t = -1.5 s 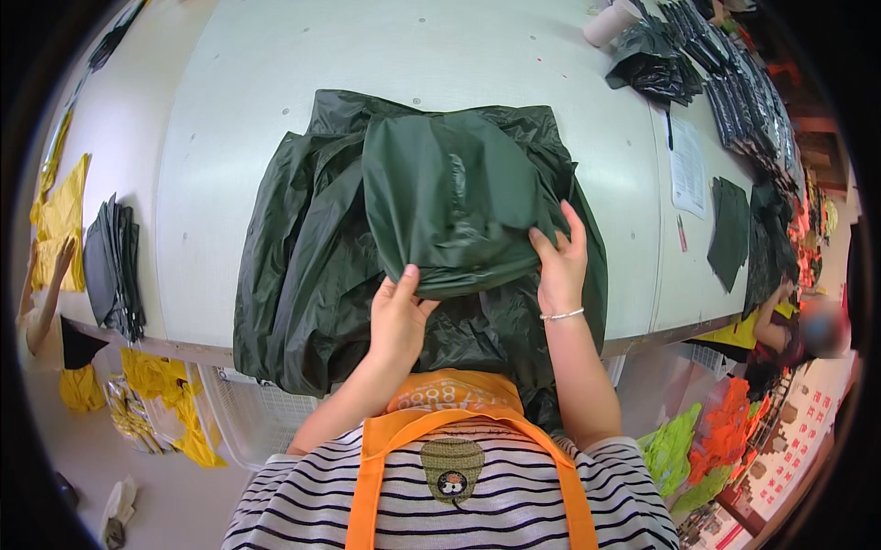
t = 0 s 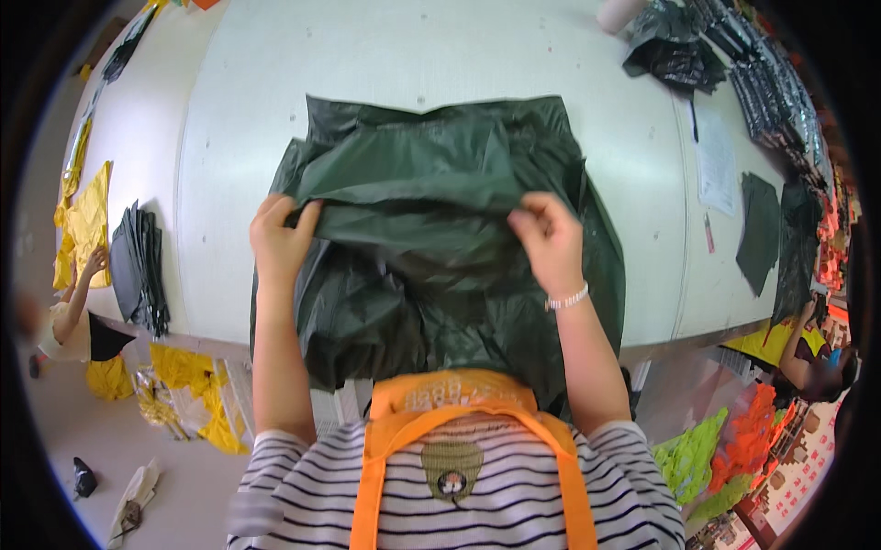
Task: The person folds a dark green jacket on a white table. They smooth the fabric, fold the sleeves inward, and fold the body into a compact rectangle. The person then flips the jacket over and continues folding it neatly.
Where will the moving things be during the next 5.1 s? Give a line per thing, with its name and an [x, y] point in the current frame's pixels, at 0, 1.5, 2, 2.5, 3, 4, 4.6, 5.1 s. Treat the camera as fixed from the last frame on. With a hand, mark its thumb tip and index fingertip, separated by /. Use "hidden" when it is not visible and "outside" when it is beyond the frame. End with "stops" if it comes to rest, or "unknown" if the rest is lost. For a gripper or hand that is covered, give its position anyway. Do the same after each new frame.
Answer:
left hand: [312, 207]/[297, 211] [432, 271]/[430, 257] [438, 271]/[437, 257] [435, 306]/[435, 302] [339, 198]/[322, 173] [435, 213]/[455, 182] [426, 217]/[441, 184] [446, 217]/[455, 191]
right hand: [511, 217]/[521, 210] [526, 194]/[533, 157] [483, 178]/[501, 153] [597, 135]/[591, 129] [420, 298]/[416, 262] [457, 225]/[452, 211] [463, 147]/[457, 143] [456, 294]/[448, 254]

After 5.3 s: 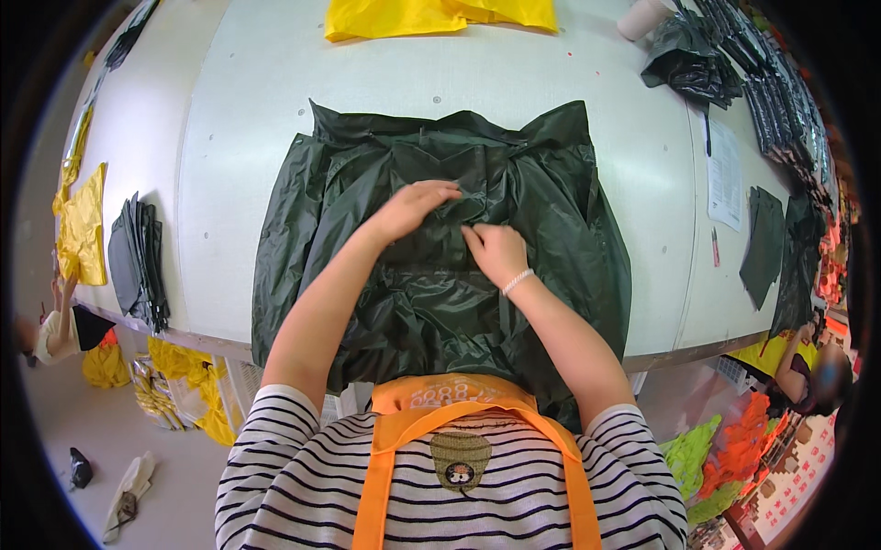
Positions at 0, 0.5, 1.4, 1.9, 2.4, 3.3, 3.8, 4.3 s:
left hand: [441, 197]/[454, 191] [441, 250]/[444, 236] [441, 220]/[447, 204] [432, 184]/[429, 177] [435, 169]/[434, 153] [419, 113]/[414, 108] [427, 159]/[424, 147] [427, 160]/[424, 151]
right hand: [461, 240]/[474, 246] [455, 243]/[464, 232] [459, 201]/[458, 197] [455, 189]/[461, 189] [453, 171]/[455, 163] [452, 163]/[451, 150] [440, 149]/[448, 144] [445, 134]/[451, 132]

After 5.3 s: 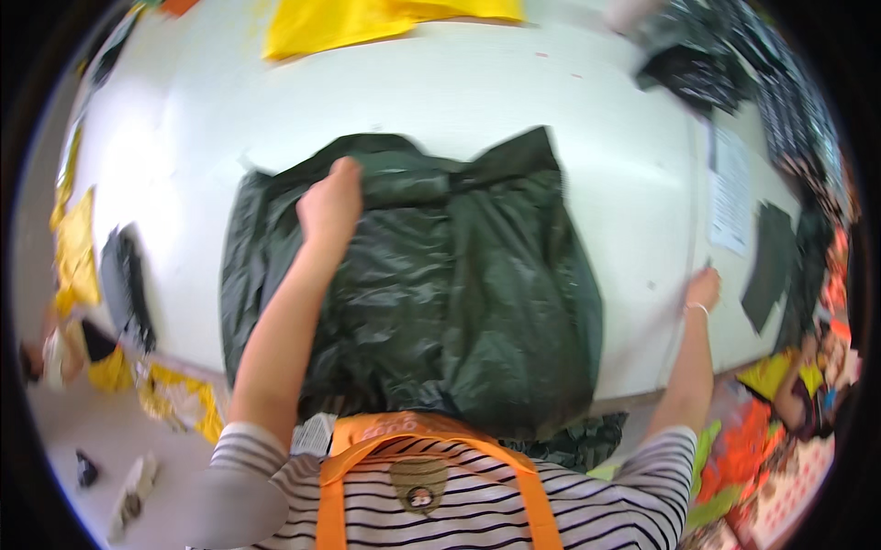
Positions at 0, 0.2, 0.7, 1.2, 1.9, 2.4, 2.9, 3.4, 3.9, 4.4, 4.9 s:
dark green jacket: [413, 282] [397, 290] [384, 295] [379, 287] [390, 290] [388, 295] [393, 287] [399, 285] [395, 291] [408, 281] [415, 274]
small pink thread snips: [708, 268] [699, 252] [423, 203] [376, 182] [678, 294] stops
left hand: [355, 171]/[349, 174] [361, 168]/[355, 170] [368, 165]/[362, 166] [373, 166]/[367, 167] [375, 184]/[369, 187] [396, 216]/[392, 173] [396, 179]/[407, 159] [418, 200]/[421, 160] [426, 205]/[422, 168] [436, 165]/[444, 151] [478, 151]/[469, 149]
right hand: [702, 273]/[705, 270] [699, 263]/[701, 264] [444, 196]/[452, 180] [394, 185]/[407, 177] [512, 186]/[518, 170] [491, 333]/[505, 332] [420, 190]/[415, 170] [443, 146]/[445, 134] [447, 142]/[448, 136] [475, 159]/[471, 146] [488, 151]/[489, 140]

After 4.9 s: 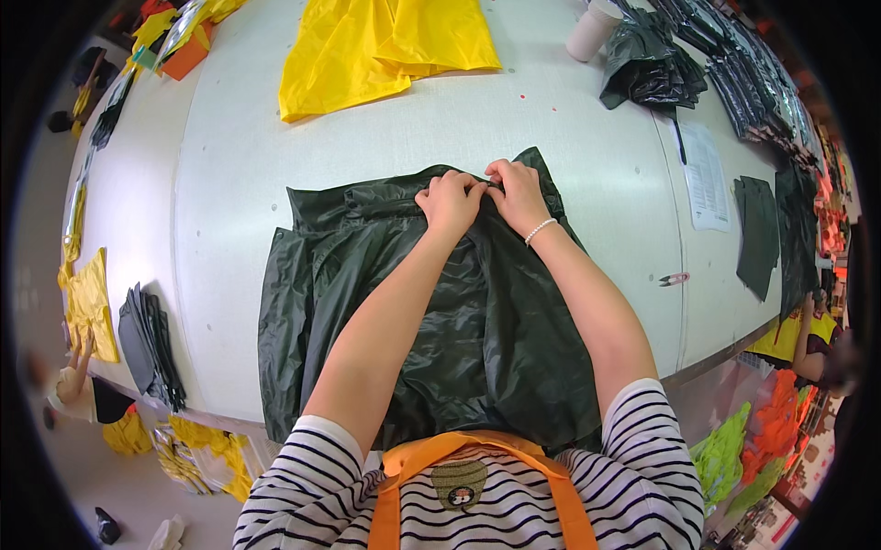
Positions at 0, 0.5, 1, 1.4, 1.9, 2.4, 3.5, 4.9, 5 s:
dark green jacket: [443, 305] [437, 307] [435, 311] [430, 314] [432, 318] [431, 318] [429, 317] [434, 319] [436, 320]
left hand: [482, 189]/[473, 190] [413, 181]/[405, 184] [404, 195]/[398, 198] [366, 205]/[368, 198] [367, 209]/[362, 202] [370, 208]/[369, 200] [414, 203]/[403, 205] [308, 244]/[303, 244] [309, 241]/[308, 239]
right hand: [490, 189]/[490, 179] [500, 186]/[503, 185] [434, 211]/[430, 192] [399, 215]/[385, 198] [395, 228]/[388, 216] [386, 216]/[386, 209] [443, 207]/[443, 200] [665, 284]/[662, 266] [677, 286]/[676, 269]

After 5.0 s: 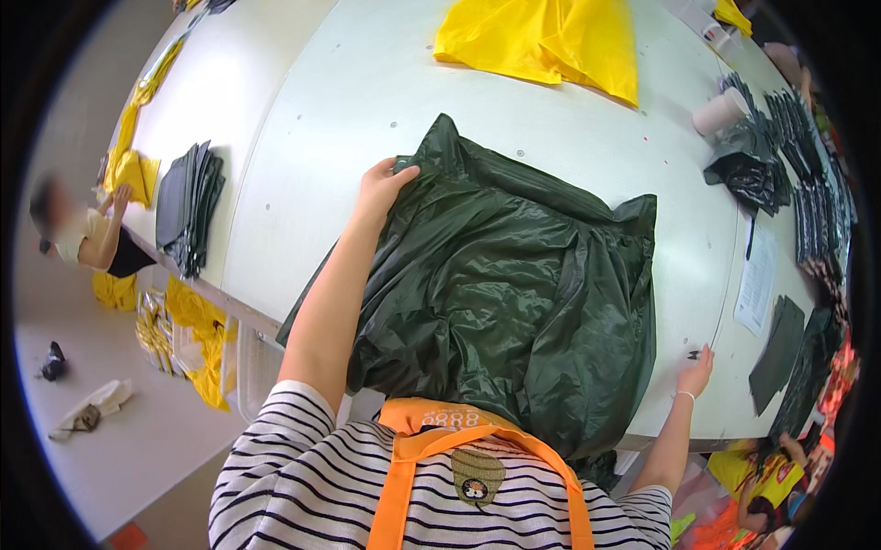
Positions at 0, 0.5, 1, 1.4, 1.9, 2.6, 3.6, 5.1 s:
dark green jacket: [489, 296] [495, 296] [481, 320] [477, 325] [476, 328] [500, 299] [498, 310] outside
small pink thread snips: [695, 355] [709, 343] [450, 214] [441, 197] [420, 219] hidden [703, 343] [703, 343]
left hand: [417, 169]/[413, 168] [436, 182]/[425, 178] [452, 212]/[442, 208] [460, 210]/[447, 210] [459, 211]/[443, 209] [407, 162]/[352, 141] [552, 338]/[560, 311] unknown
right hand: [697, 362]/[702, 346] [698, 345]/[703, 347] [464, 212]/[471, 192] [463, 197]/[481, 188] [469, 220]/[485, 204] [689, 266]/[692, 272] [587, 362]/[571, 344] unknown

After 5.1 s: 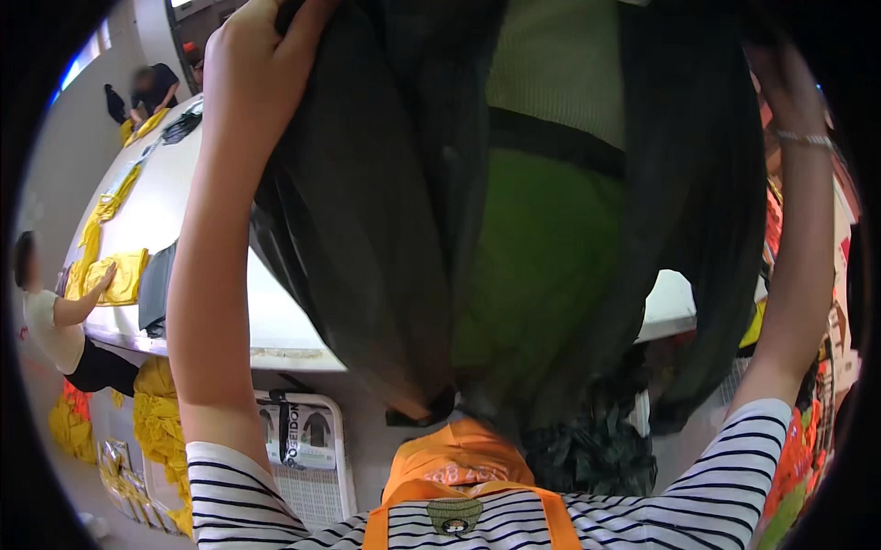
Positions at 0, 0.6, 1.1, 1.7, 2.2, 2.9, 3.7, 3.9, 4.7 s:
dark green jacket: [516, 206] [425, 247] [422, 260] [419, 264] [421, 272] [423, 260] [443, 266] [442, 269] [443, 275]
left hand: outside/[317, 3] [397, 309]/[370, 272] [349, 283]/[346, 273] [285, 272]/[294, 252] [264, 270]/[257, 262] [407, 340]/[419, 356] [411, 325]/[419, 325] [414, 328]/[416, 330] [463, 328]/[464, 337]
right hand: [746, 28]/outside [473, 277]/[473, 243] [487, 278]/[496, 256] [372, 327]/[374, 318] [359, 330]/[372, 324] [418, 293]/[406, 299] [421, 309]/[423, 313] [443, 316]/[447, 320] [458, 346]/[463, 350]

